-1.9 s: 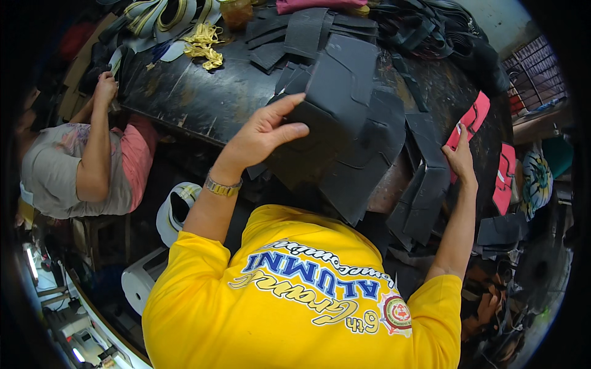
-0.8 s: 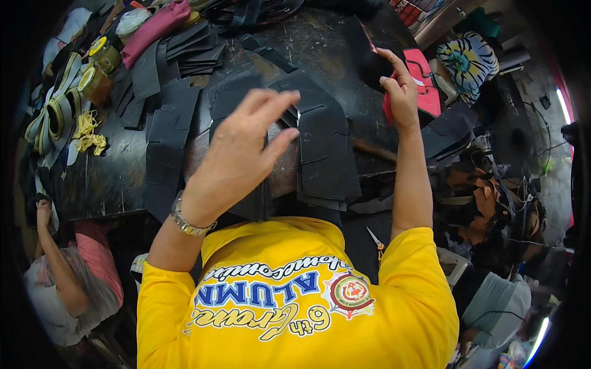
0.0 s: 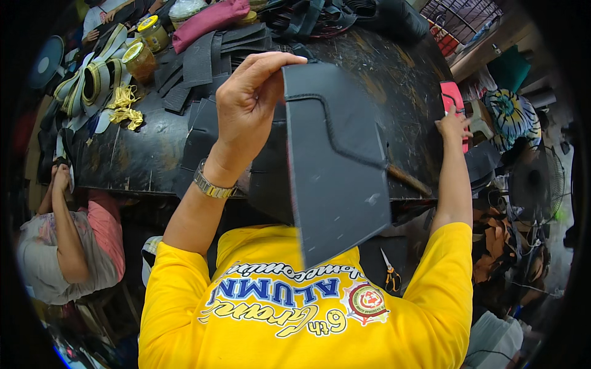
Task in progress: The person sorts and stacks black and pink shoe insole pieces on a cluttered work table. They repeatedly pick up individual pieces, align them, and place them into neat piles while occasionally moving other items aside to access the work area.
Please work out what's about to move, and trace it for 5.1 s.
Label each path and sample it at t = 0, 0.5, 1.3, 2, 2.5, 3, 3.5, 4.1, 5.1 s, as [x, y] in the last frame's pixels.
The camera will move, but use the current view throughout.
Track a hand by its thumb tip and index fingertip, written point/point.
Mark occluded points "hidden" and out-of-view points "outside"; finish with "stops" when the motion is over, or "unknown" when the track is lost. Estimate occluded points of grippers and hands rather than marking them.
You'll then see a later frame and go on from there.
black and pink stitched piece: [334, 152] [278, 118] [350, 177] [330, 142] stops
black and pink stitched piece: [453, 106] [423, 90] [410, 96] [416, 94] [359, 121] [385, 157] [308, 232] [215, 138] [201, 139]
left hand: [285, 76]/[300, 61] [260, 111]/[249, 78] [325, 136]/[355, 139] [375, 144]/[381, 115] [348, 122]/[356, 112] [327, 254]/[339, 246] [285, 247]/[288, 216] [214, 146]/[189, 123] [203, 167]/[181, 126]
right hand: [440, 122]/[452, 106] [412, 122]/[415, 101] [407, 131]/[407, 113] [427, 123]/[424, 106] [389, 146]/[384, 116] [415, 194]/[406, 154] [358, 199]/[345, 163] [349, 180]/[342, 158] [336, 183]/[330, 166]

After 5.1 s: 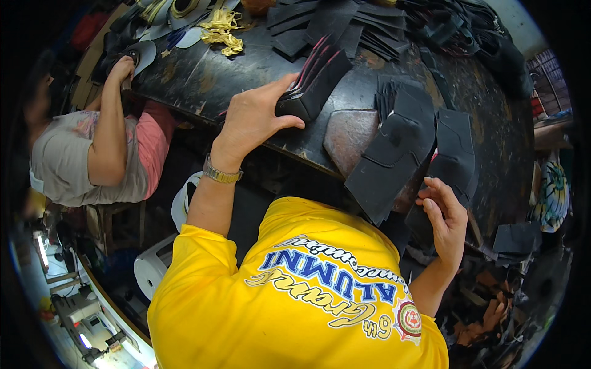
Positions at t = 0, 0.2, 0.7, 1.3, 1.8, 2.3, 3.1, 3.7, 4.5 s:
black and pink stitched piece: [309, 95] [299, 101] [277, 101] stops
stack of black and pink pieces: [300, 92] [300, 102] [277, 103] stops
left hand: [300, 124]/[294, 73] [288, 116]/[281, 74] [265, 105]/[258, 81] [387, 164]/[374, 113] [402, 162]/[387, 106] [405, 143]/[399, 125] [407, 156]/[403, 124] stops
right hand: [425, 200]/[426, 181] [435, 200]/[436, 184] [464, 196]/[480, 183] [441, 190]/[477, 174] [440, 191]/[476, 170] [441, 192]/[477, 173] [443, 192]/[477, 173] [440, 167]/[467, 146] [439, 169]/[462, 147]

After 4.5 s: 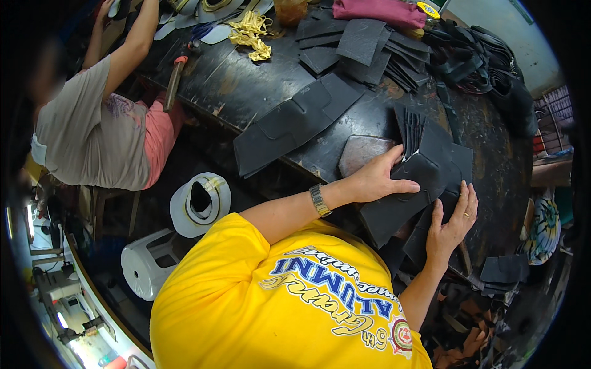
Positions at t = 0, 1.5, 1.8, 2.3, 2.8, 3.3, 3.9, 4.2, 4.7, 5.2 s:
left hand: [414, 189]/[412, 154] [407, 162]/[405, 150] [408, 167]/[415, 159] [410, 171]/[415, 160] [410, 174]/[415, 158] [409, 172]/[414, 157] [409, 171]/[413, 155] [403, 165]/[403, 156] [404, 91]/[411, 77] [401, 69]/[406, 60]
right hand: [441, 201]/[464, 183] [438, 201]/[460, 183] [430, 204]/[459, 183] [446, 201]/[460, 183] [445, 201]/[470, 185] [450, 205]/[477, 193] [456, 218]/[463, 207] [450, 217]/[454, 205] [449, 217]/[456, 205] [446, 214]/[453, 205]

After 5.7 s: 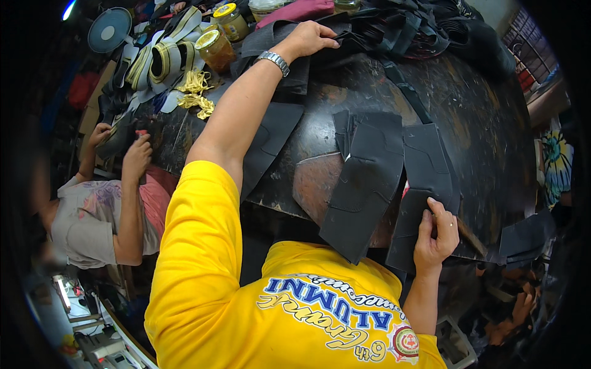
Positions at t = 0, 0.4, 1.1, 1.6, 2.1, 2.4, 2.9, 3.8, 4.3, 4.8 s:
pile of black rectangular sheets: [300, 42] [298, 41] [299, 43] [298, 42] [304, 58] [303, 58] [300, 48] [301, 44] [299, 51] [299, 42]
left hand: [336, 46]/[333, 37] [335, 41]/[331, 33] [335, 41]/[329, 32] [334, 41]/[331, 35] [346, 71]/[338, 61] [339, 75]/[341, 60] [336, 53]/[333, 45] [327, 46]/[327, 30] [328, 72]/[339, 68] [324, 52]/[323, 46]

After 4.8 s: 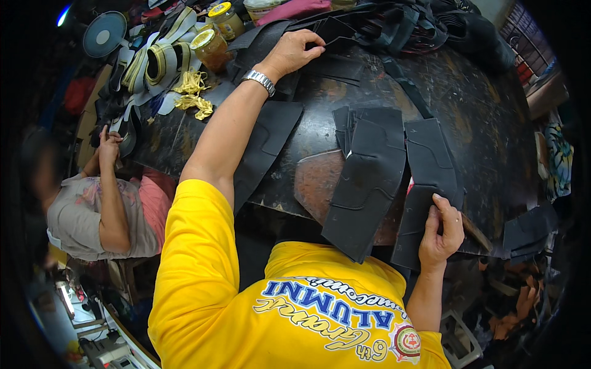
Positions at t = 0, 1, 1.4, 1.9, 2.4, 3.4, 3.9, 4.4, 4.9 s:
pile of black rectangular sheets: [295, 39] [298, 46] [301, 56] stops
small bunch of pink and black pieces: hidden [529, 168] [529, 168] [529, 168] [533, 163] [504, 165] stops
bundle of black and pink pieces: [529, 231] [529, 231] [529, 231] [529, 231] [529, 231] [529, 231] [540, 238] [550, 223] [556, 220]
yellow plastic tub: hidden hidden hidden hidden hidden hidden [529, 233] [529, 233] [530, 212]
left hand: [322, 49]/[321, 42] [333, 52]/[332, 56] [383, 76]/[379, 87] [370, 83]/[364, 97] [376, 91]/[370, 101] stops
right hand: [435, 206]/[436, 195] [435, 205]/[435, 195] [432, 206]/[433, 193] [500, 189]/[509, 179] [514, 173]/[521, 158] [528, 212]/[554, 220] [543, 218]/[558, 230] [556, 231]/[560, 234] [564, 238]/[562, 213]

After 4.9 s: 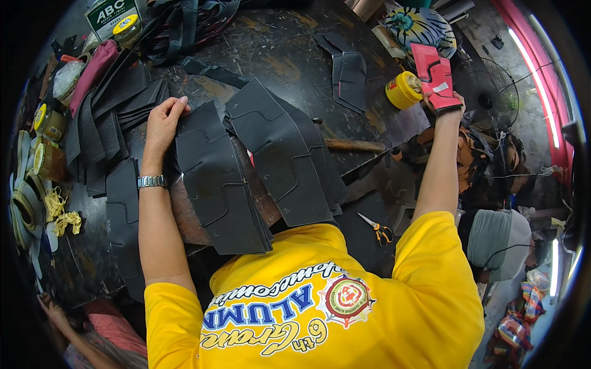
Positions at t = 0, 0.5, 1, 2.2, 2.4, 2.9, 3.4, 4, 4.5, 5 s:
small bunch of pink and black pieces: [347, 74] [347, 74] [347, 74] [347, 74] [347, 74] [347, 74] [342, 77] [347, 55] [326, 48] [328, 51]
bundle of black and pink pieces: [436, 78] [431, 70] [429, 71] [513, 104] [495, 75] [363, 65] [353, 68] [345, 49] [314, 47] [320, 49]
yellow plastic tub: [404, 90] [398, 82] [389, 84] [393, 86] stops
left hand: [184, 98]/[187, 111] [185, 98]/[187, 110] [171, 91]/[174, 94] [399, 104]/[392, 58] [384, 103]/[382, 60] [177, 108]/[174, 88] [155, 120]/[155, 111] [162, 117]/[162, 109] [148, 112]/[152, 105] [144, 100]/[144, 104]
right hand: [457, 86]/[440, 70] [454, 79]/[434, 66] [447, 82]/[426, 67] [495, 115]/[481, 90] [449, 76]/[439, 63] [324, 73]/[357, 47] [336, 66]/[360, 47] [340, 54]/[361, 37] [339, 57]/[352, 42] [345, 56]/[352, 45]

